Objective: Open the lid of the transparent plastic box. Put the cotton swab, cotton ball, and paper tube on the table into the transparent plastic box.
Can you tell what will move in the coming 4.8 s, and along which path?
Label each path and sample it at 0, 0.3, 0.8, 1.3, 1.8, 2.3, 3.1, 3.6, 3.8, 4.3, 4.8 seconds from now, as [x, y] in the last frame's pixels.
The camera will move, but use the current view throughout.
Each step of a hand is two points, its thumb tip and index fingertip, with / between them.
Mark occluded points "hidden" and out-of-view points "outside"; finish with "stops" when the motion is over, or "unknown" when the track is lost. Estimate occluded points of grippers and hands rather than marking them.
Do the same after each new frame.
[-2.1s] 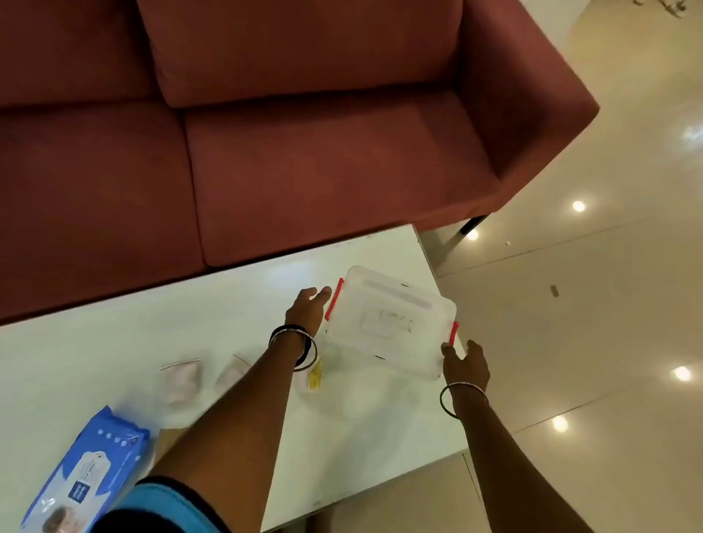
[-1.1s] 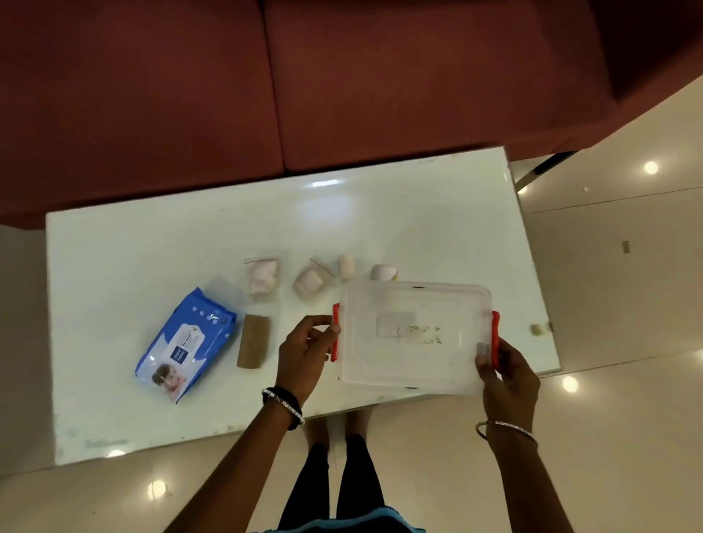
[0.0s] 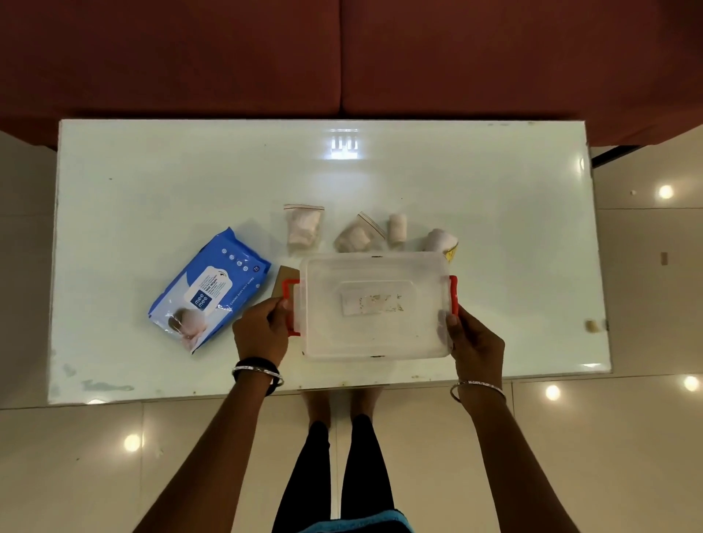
transparent plastic lid: [377, 304] [377, 306] [378, 307] [376, 307] [498, 344] [559, 278] [515, 275] stops
white cotton swab pack with yellow label: [440, 243] [440, 243] [440, 243] [440, 243] [440, 243] [440, 243] [440, 243] [448, 235] [455, 219] [337, 287] [330, 284]
left hand: [286, 298]/[289, 311] [291, 302]/[292, 300] [293, 307]/[300, 300] [297, 303]/[303, 301] [291, 305]/[297, 295] [289, 308]/[294, 297] [280, 283]/[284, 290] [324, 241]/[324, 246] [327, 255]/[321, 251] [312, 266]/[306, 256] [290, 236]/[290, 246]
right hand: [448, 317]/[452, 304] [439, 326]/[436, 321] [295, 318]/[308, 277] [283, 335]/[295, 275] [491, 399]/[528, 338] [568, 330]/[585, 325] [497, 287]/[503, 278] [431, 233]/[460, 231] [437, 223]/[480, 212] [324, 294]/[349, 286] [353, 288]/[363, 287]

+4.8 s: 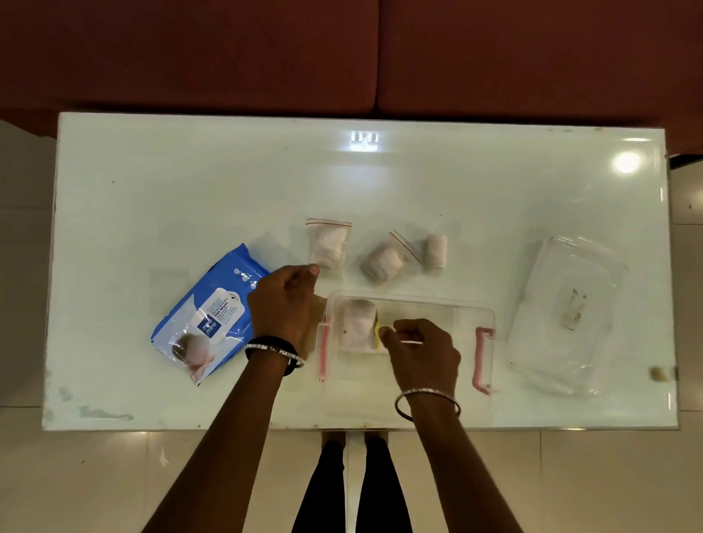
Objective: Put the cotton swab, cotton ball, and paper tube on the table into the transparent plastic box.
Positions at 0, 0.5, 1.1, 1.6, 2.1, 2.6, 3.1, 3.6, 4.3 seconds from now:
small zip bag of white cotton: [328, 243] [331, 237] [308, 284] [390, 344] [354, 352] [406, 351] [428, 328] stops
small zip bag with cotton ball: [387, 260] [387, 260] [389, 255] [446, 319] [396, 327] stops
brown paper tube: [314, 319] [314, 319] [314, 319] [314, 319] [314, 319] [314, 319] [314, 319] [305, 324] [383, 384]
left hand: [313, 264]/[313, 272] [343, 241]/[315, 236] [319, 294]/[301, 285] [409, 347]/[384, 340] [370, 356]/[343, 342] [403, 352]/[392, 339] [296, 342]/[292, 327] [311, 344]/[288, 323] [380, 402]/[356, 364]
right hand: [384, 327]/[395, 324] [415, 247]/[419, 243] [377, 259]/[399, 241] [434, 321]/[462, 301] [382, 334]/[397, 318] [411, 359]/[412, 342] [420, 330]/[438, 326] [424, 355]/[425, 344] [399, 367]/[397, 356]

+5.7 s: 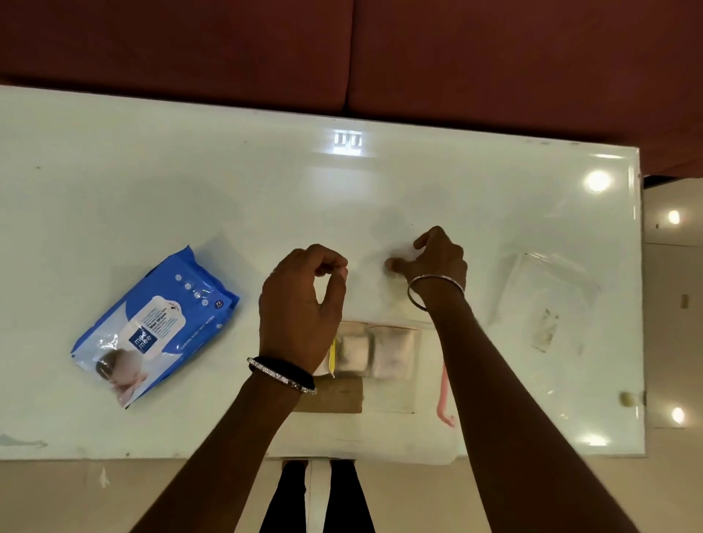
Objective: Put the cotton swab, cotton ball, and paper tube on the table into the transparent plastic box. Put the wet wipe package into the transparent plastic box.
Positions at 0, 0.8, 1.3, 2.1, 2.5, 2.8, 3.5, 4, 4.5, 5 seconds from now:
small white cotton roll: [409, 259] [395, 406] [388, 401] [370, 403] hidden hidden hidden hidden hidden hidden
blue wet wipe package: [155, 326] [155, 326] [155, 326] [155, 326] [155, 326] [152, 328] [138, 343] [238, 394] [380, 378] [366, 369]
left hand: [342, 266]/[343, 263] [389, 383]/[395, 373] [304, 383]/[305, 370] [278, 396]/[263, 351] [143, 392]/[125, 379] [109, 385]/[94, 384] [105, 377]/[136, 354] [174, 421]/[205, 366] [346, 388]/[330, 359] [348, 399]/[337, 345]
right hand: [386, 261]/[416, 249] [410, 404]/[399, 386] [378, 400]/[380, 382] [387, 380]/[380, 378] [234, 355]/[233, 348] [191, 305]/[211, 273] [140, 326]/[152, 328] [276, 474]/[294, 463] [469, 403]/[464, 410] [445, 383]/[441, 372]

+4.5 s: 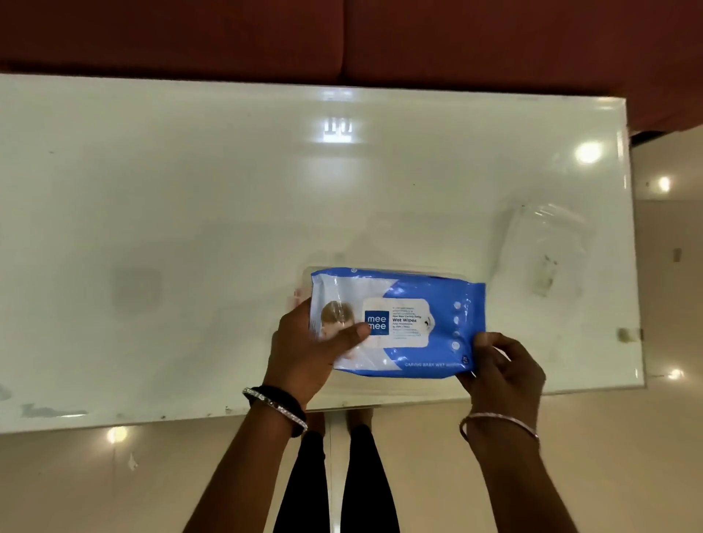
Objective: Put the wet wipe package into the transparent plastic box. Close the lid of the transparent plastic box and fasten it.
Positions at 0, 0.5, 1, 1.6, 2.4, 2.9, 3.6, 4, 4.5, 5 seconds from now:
transparent plastic lid: [544, 275] [544, 275] [544, 275] [544, 275] [544, 275] [543, 281] [532, 273] [422, 310] [397, 326] [395, 330]
blue wet wipe package: [395, 323] [381, 318] [382, 317] [378, 315] [384, 321] stops
left hand: [367, 326]/[350, 304] [370, 334]/[356, 286] [396, 353]/[401, 303] [390, 337]/[380, 285] [536, 214]/[535, 206] [551, 220]/[553, 201] [458, 221]/[484, 191] [327, 319]/[330, 268] [309, 317]/[317, 265] [315, 324]/[299, 314]
right hand: [479, 335]/[475, 341] [456, 323]/[451, 314] [441, 338]/[452, 325] [382, 347]/[419, 300] [564, 358]/[570, 361] [560, 349]/[567, 353] [631, 326]/[632, 336] [511, 330]/[539, 299] [475, 343]/[490, 333] [478, 341]/[484, 335]

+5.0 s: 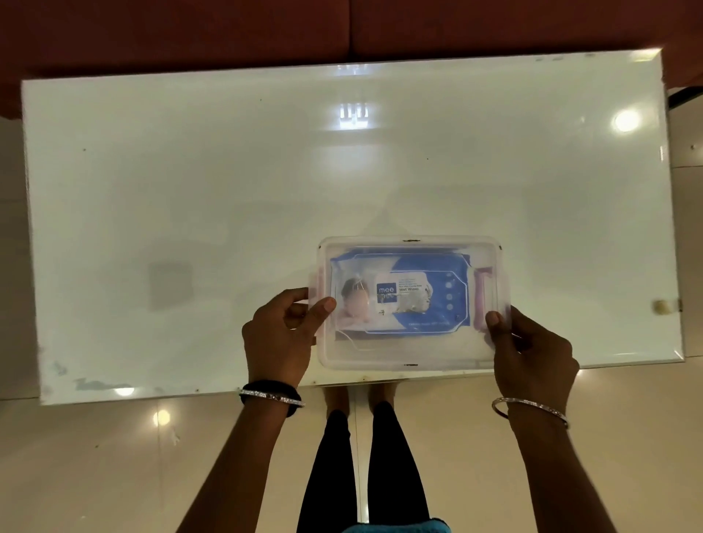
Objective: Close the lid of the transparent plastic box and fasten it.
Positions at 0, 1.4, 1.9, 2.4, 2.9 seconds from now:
transparent plastic box with red latches: [406, 306] [407, 304] [408, 303] [381, 266] [371, 217]
transparent plastic lid: [410, 302] [409, 302] [409, 302] [382, 262] [370, 212]
blue wet wipe package: [400, 292] [400, 292] [400, 292] [376, 257] [367, 216]
left hand: [330, 297]/[315, 289] [325, 295]/[304, 276] [327, 299]/[307, 280] [292, 256]/[272, 239] [283, 206]/[264, 191]
right hand: [495, 311]/[503, 306] [490, 316]/[474, 306] [483, 317]/[494, 298] [464, 273]/[480, 251] [453, 218]/[458, 202]

